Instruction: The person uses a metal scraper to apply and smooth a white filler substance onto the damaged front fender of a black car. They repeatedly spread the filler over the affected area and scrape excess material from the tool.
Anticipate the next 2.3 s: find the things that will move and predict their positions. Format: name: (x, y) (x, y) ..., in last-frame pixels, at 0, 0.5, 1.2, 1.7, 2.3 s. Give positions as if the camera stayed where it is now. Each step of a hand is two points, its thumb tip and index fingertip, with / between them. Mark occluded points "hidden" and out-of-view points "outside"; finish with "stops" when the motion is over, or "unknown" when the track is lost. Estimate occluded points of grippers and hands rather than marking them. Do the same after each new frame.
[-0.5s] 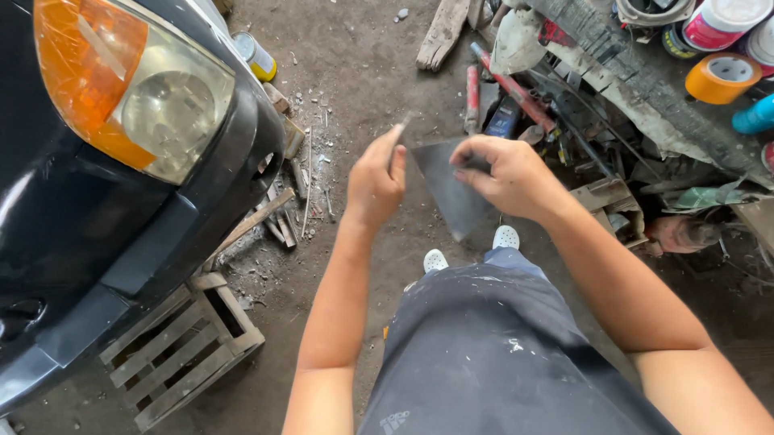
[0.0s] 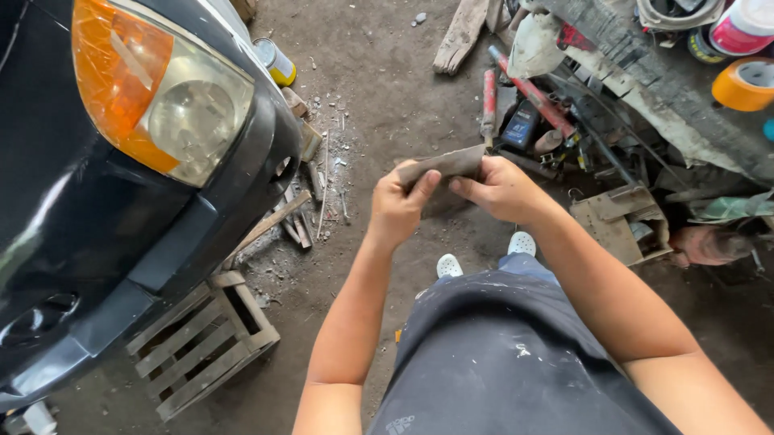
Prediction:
square metal scraper: (443, 166) (464, 176) (445, 142) (391, 162) (413, 207)
triangular metal scraper: (447, 199) (471, 222) (417, 173) (368, 183) (389, 235)
left hand: (434, 175)/(437, 169) (458, 173)/(461, 166) (395, 165)/(404, 185) (373, 215)/(357, 190) (354, 255)/(378, 237)
right hand: (454, 181)/(444, 166) (455, 196)/(453, 194) (467, 147)/(442, 135) (401, 181)/(401, 199) (418, 218)/(408, 218)

